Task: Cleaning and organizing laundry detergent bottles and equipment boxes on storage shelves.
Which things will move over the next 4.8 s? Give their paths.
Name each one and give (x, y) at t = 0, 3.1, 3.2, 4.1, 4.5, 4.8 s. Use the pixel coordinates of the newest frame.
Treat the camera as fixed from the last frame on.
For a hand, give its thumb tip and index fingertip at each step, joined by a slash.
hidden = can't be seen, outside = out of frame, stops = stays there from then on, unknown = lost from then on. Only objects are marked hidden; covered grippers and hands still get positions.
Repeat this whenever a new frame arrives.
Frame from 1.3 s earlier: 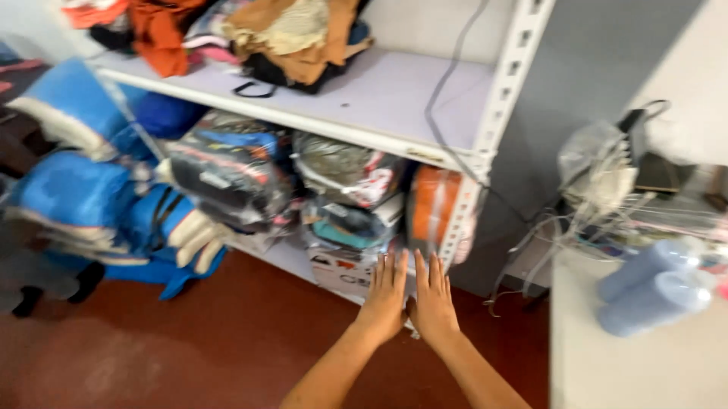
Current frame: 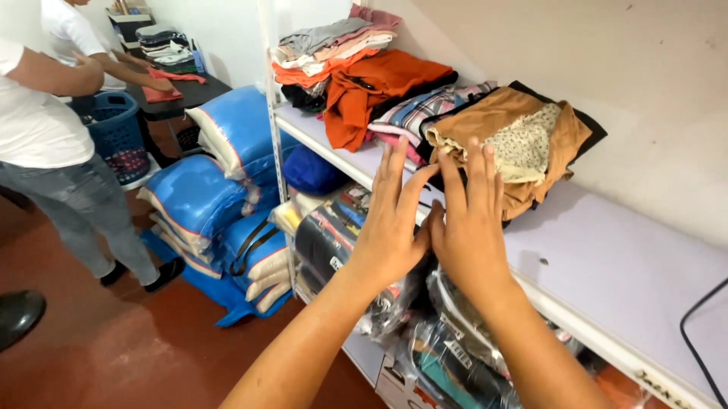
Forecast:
left hand: (428, 219)/(432, 163) outside outside outside/(462, 328) outside outside
right hand: (442, 209)/(443, 153) outside unknown

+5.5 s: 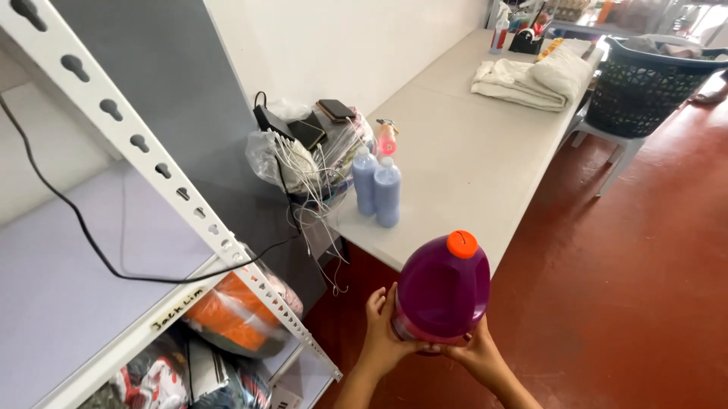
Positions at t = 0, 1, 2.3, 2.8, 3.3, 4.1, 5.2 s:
purple detergent jug with pink label: (441, 293) (427, 212) (412, 202) stops
left hand: (429, 345)/(392, 282) (435, 242)/(393, 220) (423, 266)/(376, 259) (350, 378)/(295, 370) outside unknown
right hand: (437, 346)/(464, 291) (437, 243)/(439, 203) (421, 275)/(416, 244) (355, 372)/(324, 333) outside outside unknown

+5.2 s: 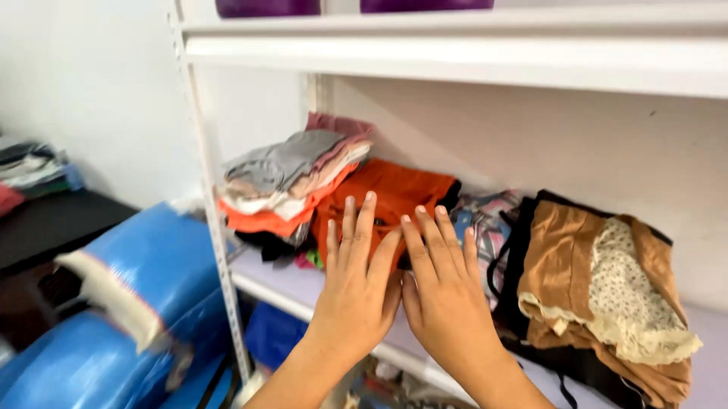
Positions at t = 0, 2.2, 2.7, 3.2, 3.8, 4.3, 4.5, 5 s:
purple detergent jug with torn-off label: (427, 5) (398, 50) (433, 191) outside hidden hidden hidden hidden
left hand: (397, 278)/(397, 226) (357, 19)/(351, 27) (393, 285)/(354, 185) outside outside unknown

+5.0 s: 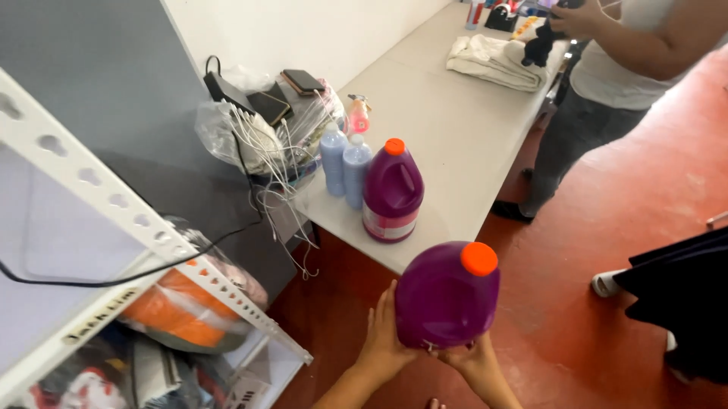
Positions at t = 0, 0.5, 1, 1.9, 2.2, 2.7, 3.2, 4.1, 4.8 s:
purple detergent jug with torn-off label: (447, 295) (446, 239) (440, 231) (437, 215) (438, 201) (439, 199) (443, 209) (443, 209) hidden
left hand: (431, 353)/(393, 282) (455, 281)/(406, 242) (450, 273)/(400, 245) (452, 254)/(399, 235) (458, 239)/(403, 229) (457, 240)/(400, 231) (462, 256)/(407, 251) outside outside
right hand: (435, 354)/(464, 306) (455, 283)/(461, 237) (455, 270)/(453, 225) (460, 249)/(452, 213) (448, 165)/(436, 159) (428, 148)/(408, 153) (454, 215)/(449, 215) (396, 399)/(367, 379) outside

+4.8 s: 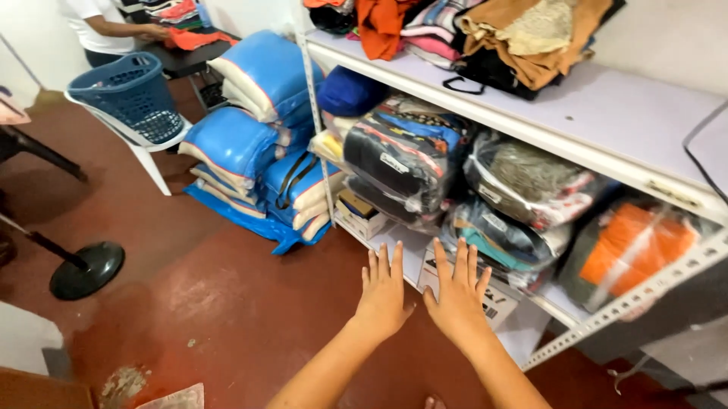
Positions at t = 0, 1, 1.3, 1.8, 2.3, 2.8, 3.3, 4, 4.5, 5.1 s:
left hand: (413, 307)/(395, 244) (351, 129)/(319, 81) (321, 99)/(310, 61) (302, 21)/outside outside outside outside outside outside outside
right hand: (427, 290)/(439, 240) (356, 117)/(356, 79) (330, 91)/(338, 60) (305, 20)/outside outside outside outside outside unknown

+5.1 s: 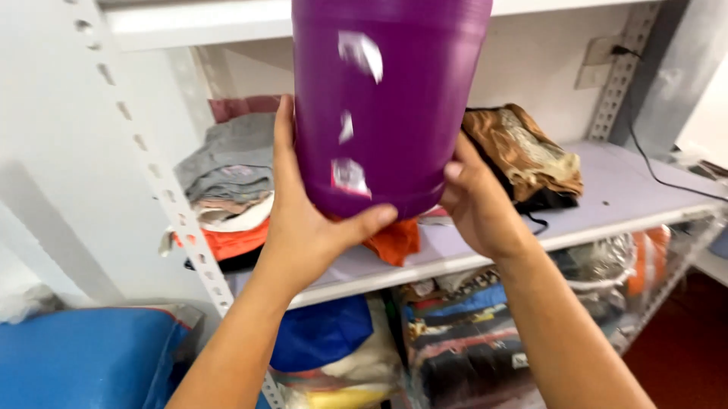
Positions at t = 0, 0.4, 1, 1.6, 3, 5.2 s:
purple detergent jug with torn-off label: (384, 105) (547, 257) outside outside outside outside
left hand: (388, 213)/(284, 102) (544, 393)/(458, 268) outside outside outside outside
right hand: (454, 163)/(430, 120) (554, 379)/(553, 293) outside outside outside unknown

